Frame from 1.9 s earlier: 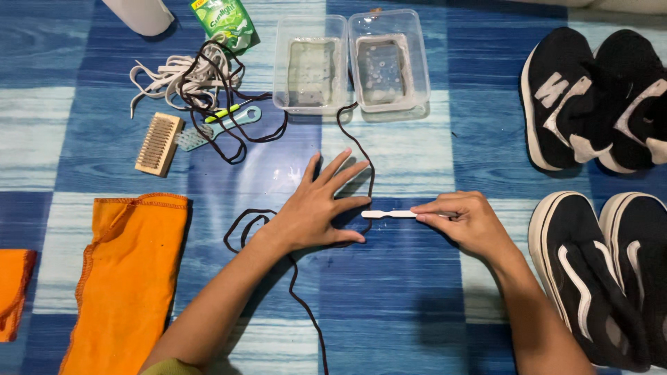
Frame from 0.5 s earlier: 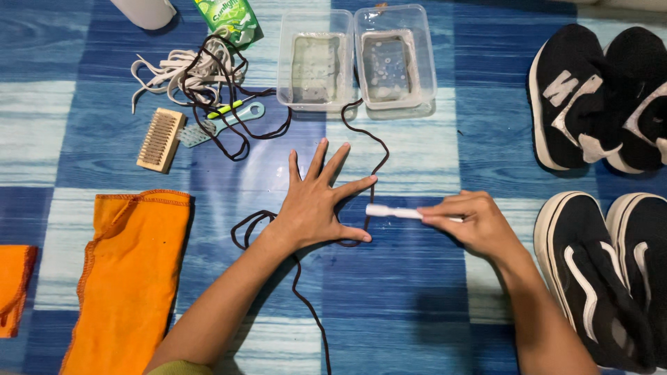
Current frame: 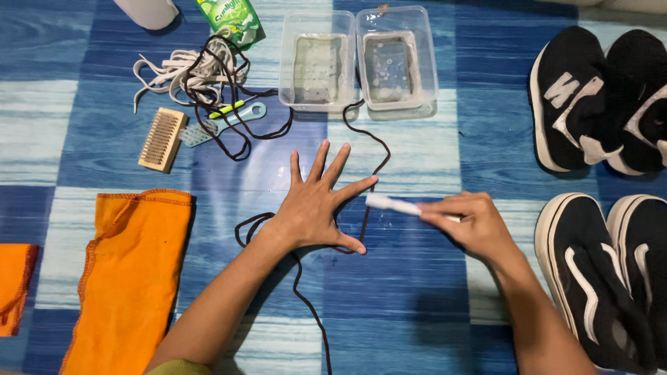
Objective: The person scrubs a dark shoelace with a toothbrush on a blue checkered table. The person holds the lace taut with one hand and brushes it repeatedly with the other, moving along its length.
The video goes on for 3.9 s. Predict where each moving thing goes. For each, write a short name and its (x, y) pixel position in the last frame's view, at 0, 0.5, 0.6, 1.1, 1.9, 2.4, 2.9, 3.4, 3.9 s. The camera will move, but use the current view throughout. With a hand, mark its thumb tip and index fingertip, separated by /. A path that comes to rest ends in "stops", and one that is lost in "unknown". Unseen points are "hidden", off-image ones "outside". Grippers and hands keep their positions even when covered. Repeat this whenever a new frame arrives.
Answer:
white toothbrush: (414, 209) (413, 209) (412, 226) (413, 228) (415, 227) (414, 208) (408, 220) (416, 221) (401, 61)
right hand: (423, 221)/(417, 212) (421, 224)/(417, 215) (419, 230)/(415, 221) (420, 233)/(417, 224) (423, 228)/(419, 222) (421, 223)/(417, 214) (417, 231)/(413, 224) (427, 223)/(426, 211) (406, 67)/(405, 64)

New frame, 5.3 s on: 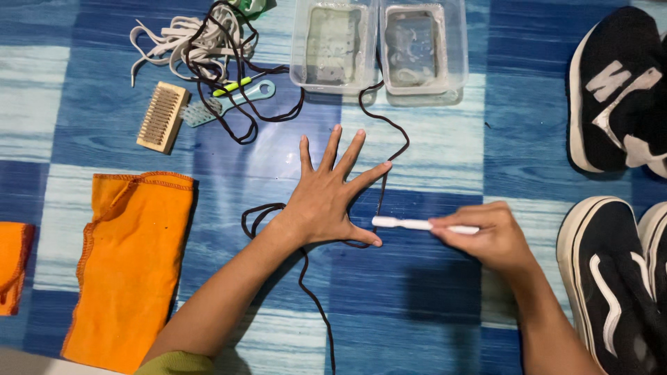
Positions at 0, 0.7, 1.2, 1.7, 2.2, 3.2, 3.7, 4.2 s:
white toothbrush: (424, 225) (425, 222) (431, 191) (438, 185) (419, 222) (419, 202) (415, 223) (415, 223)
dark shoelace: (375, 230) (374, 228) (376, 218) (373, 215) (371, 216) (372, 208) (368, 212) (368, 213)
left hand: (381, 247)/(388, 165) (381, 247)/(390, 165) (378, 239)/(387, 187) (375, 236)/(388, 188) (373, 239)/(386, 180) (382, 223)/(385, 172) (374, 237)/(383, 172) (374, 238)/(383, 170)
right hand: (435, 231)/(431, 221) (435, 225)/(430, 213) (439, 199)/(435, 193) (448, 195)/(444, 191) (433, 219)/(428, 218) (430, 209)/(424, 204) (425, 225)/(418, 217) (423, 229)/(416, 219)

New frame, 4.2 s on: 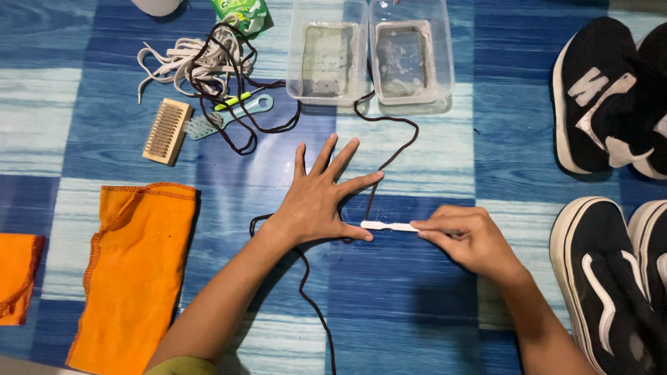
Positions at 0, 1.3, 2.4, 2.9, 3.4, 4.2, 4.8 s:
white toothbrush: (411, 227) (414, 210) (415, 211) (424, 211) (419, 209) (414, 239) (414, 226)
dark shoelace: (366, 218) (366, 219) (370, 226) (370, 226) (367, 237) stops
left hand: (372, 242)/(379, 177) (361, 233)/(376, 182) (369, 241)/(375, 188) (372, 242)/(378, 182) (370, 256)/(380, 177) (372, 255)/(380, 177) unknown
right hand: (420, 233)/(412, 223) (422, 219)/(415, 210) (424, 218)/(417, 210) (432, 221)/(425, 213) (428, 221)/(420, 210) (424, 244)/(415, 234) (424, 235)/(418, 223)

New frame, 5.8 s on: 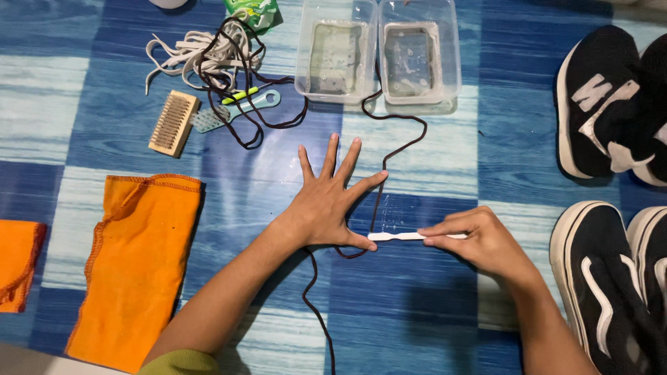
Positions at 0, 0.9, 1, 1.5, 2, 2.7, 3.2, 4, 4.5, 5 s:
white toothbrush: (417, 236) (419, 232) (423, 206) (419, 225) (419, 239) (425, 206) (481, 132) (483, 146) (437, 216) (429, 220)
dark shoelace: (371, 230) (373, 227) (372, 233) (372, 234) (372, 229) (372, 230) (374, 224) (376, 215) (378, 210) (376, 221)
left hand: (376, 252)/(385, 175) (376, 252)/(384, 175) (375, 252)/(384, 175) (376, 252)/(385, 174) (375, 251)/(385, 174) (376, 251)/(386, 173) (376, 241)/(380, 195) (381, 228)/(379, 191) (380, 221)/(377, 195) (369, 231)/(386, 194)
right hand: (427, 243)/(420, 229) (428, 238)/(421, 226) (429, 228)/(424, 215) (430, 235)/(425, 222) (428, 243)/(422, 230) (432, 214)/(429, 203) (486, 139)/(493, 135) (494, 149)/(494, 162) (450, 219)/(450, 219) (442, 223)/(438, 221)

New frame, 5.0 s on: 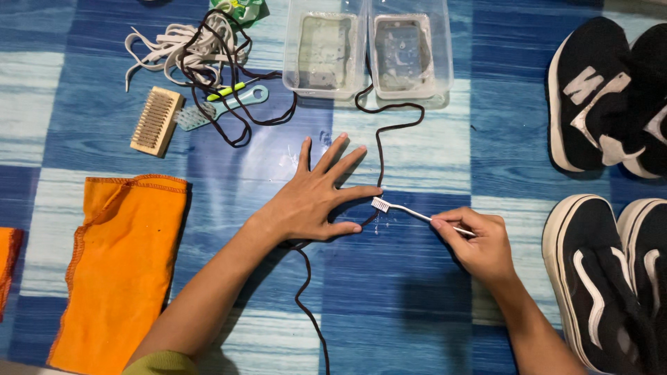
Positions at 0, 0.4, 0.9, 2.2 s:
left hand: (362, 230)/(379, 191) (368, 239)/(380, 192) (373, 237)/(380, 183) (360, 247)/(380, 183)
right hand: (436, 220)/(432, 218) (434, 222)/(432, 220) (431, 231)/(419, 222) (421, 235)/(408, 229)

